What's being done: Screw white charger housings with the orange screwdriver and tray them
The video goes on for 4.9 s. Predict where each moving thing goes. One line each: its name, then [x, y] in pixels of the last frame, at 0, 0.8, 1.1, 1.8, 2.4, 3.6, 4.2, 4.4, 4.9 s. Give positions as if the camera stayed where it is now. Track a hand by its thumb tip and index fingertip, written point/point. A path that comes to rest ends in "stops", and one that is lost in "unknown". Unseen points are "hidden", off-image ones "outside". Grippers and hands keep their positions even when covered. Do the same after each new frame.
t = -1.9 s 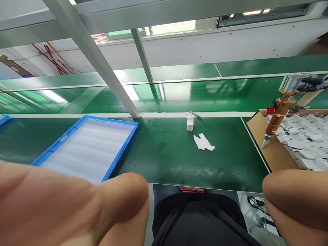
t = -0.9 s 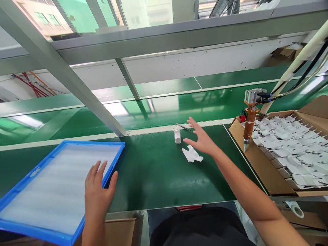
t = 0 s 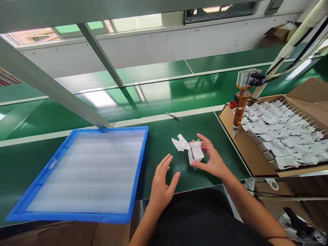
orange screwdriver-like dispenser: [240, 109] [240, 109] [240, 109] [210, 124] [185, 145] [180, 148] [178, 151] [188, 144] [226, 129]
white charger housing: [196, 152] [183, 171] [173, 175] [177, 175] [178, 176] [183, 176] [185, 171] [176, 169] [171, 173]
left hand: [175, 173]/[171, 157] [191, 180]/[183, 161] [179, 175]/[173, 159] [181, 181]/[175, 174] [183, 180]/[177, 170] [190, 177]/[183, 170] [191, 173]/[181, 168] [182, 172]/[174, 168] [176, 178]/[170, 169]
right hand: [191, 163]/[197, 136] [184, 179]/[184, 158] [241, 140]/[259, 124] [199, 136]/[208, 127] [168, 154]/[182, 146] [159, 160]/[178, 150] [168, 161]/[177, 147] [181, 152]/[186, 143] [209, 138]/[223, 129]

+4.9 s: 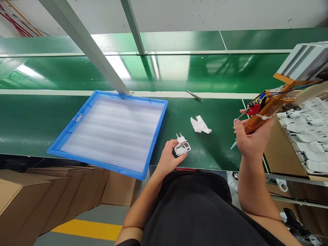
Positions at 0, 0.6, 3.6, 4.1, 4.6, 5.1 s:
orange screwdriver-like dispenser: [263, 114] [280, 123] [287, 96] stops
left hand: [185, 154]/[180, 145] [182, 147]/[183, 138] unknown
right hand: [234, 122]/[252, 115] [250, 134]/[279, 116] [273, 134]/[284, 117] [279, 145]/[296, 138] [272, 152]/[279, 134] [277, 150]/[280, 133]

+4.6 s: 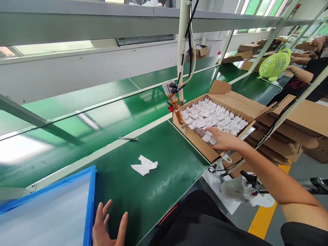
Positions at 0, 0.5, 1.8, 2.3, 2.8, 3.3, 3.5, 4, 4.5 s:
orange screwdriver-like dispenser: [177, 111] [177, 111] [177, 111] [177, 111] [142, 160] outside outside [86, 242] outside
white charger housing: hidden hidden [126, 208] [138, 222] [144, 219] [141, 228] [143, 228] [143, 226] [149, 219]
metal tweezers: [129, 139] [129, 139] [138, 145] [147, 155] stops
left hand: [127, 216]/[99, 202] [129, 218]/[105, 204] [131, 211]/[120, 200] [137, 227]/[129, 210] [148, 220]/[141, 221] [149, 226]/[137, 218] [150, 227]/[139, 219] [150, 228]/[141, 218] [156, 217]/[148, 213]
right hand: [211, 146]/[205, 132] [212, 143]/[206, 131] [150, 144]/[147, 146] [195, 124]/[197, 111] [144, 170]/[152, 155] [88, 236]/[111, 209] [93, 233]/[113, 208] [102, 224]/[108, 203] outside/[112, 222]

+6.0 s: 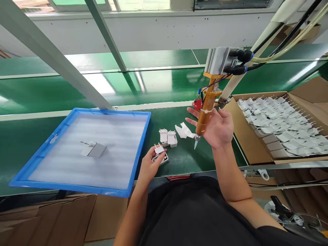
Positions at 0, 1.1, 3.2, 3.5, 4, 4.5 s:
orange screwdriver-like dispenser: [206, 111] hidden [249, 96] [249, 96] [249, 96] [228, 102]
white charger housing: [160, 156] [165, 160] [117, 161] stops
white tissue: [184, 131] [184, 131] hidden [211, 147] [251, 100] hidden
left hand: [164, 153]/[161, 148] [167, 161]/[163, 153] [186, 147]/[206, 148] [174, 134]/[197, 128] [207, 114]/[210, 113] [224, 118]/[222, 114]

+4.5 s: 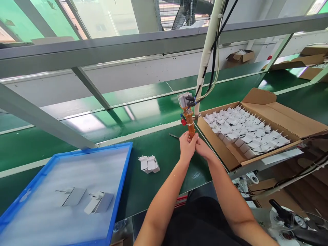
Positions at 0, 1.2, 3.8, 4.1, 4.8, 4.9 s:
orange screwdriver-like dispenser: [190, 124] [191, 129] [184, 149] [185, 147] [181, 149] [177, 148]
white charger housing: [145, 164] [145, 164] [145, 164] [145, 164] [148, 171] [146, 181]
white tissue: hidden [197, 146] [199, 155] stops
left hand: [196, 135]/[195, 131] [196, 137]/[194, 131] [193, 163]/[191, 153] [194, 160]/[193, 149] [152, 179]/[142, 162] [150, 189]/[147, 169]
right hand: [189, 140]/[187, 137] [197, 139]/[192, 134] [171, 143]/[153, 144] unknown

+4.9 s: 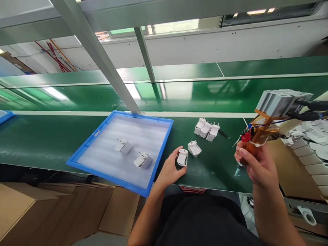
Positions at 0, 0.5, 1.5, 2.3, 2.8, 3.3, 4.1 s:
orange screwdriver-like dispenser: [255, 143] [231, 133] [216, 136] [211, 138] [211, 137] [235, 135] [247, 138]
white charger housing: [182, 157] [188, 164] [190, 169] [194, 170] [197, 169] [183, 163] [184, 161]
left hand: [184, 166]/[182, 147] [184, 165]/[182, 151] [192, 174]/[191, 162] [199, 174]/[194, 164] [202, 172]/[196, 161] [184, 170]/[183, 160] [185, 164]/[187, 150]
right hand: [240, 149]/[242, 142] [211, 143]/[219, 135] [192, 143]/[200, 135] [180, 148]/[192, 140] [184, 150]/[196, 142] [212, 140]/[224, 136] [224, 143]/[234, 140]

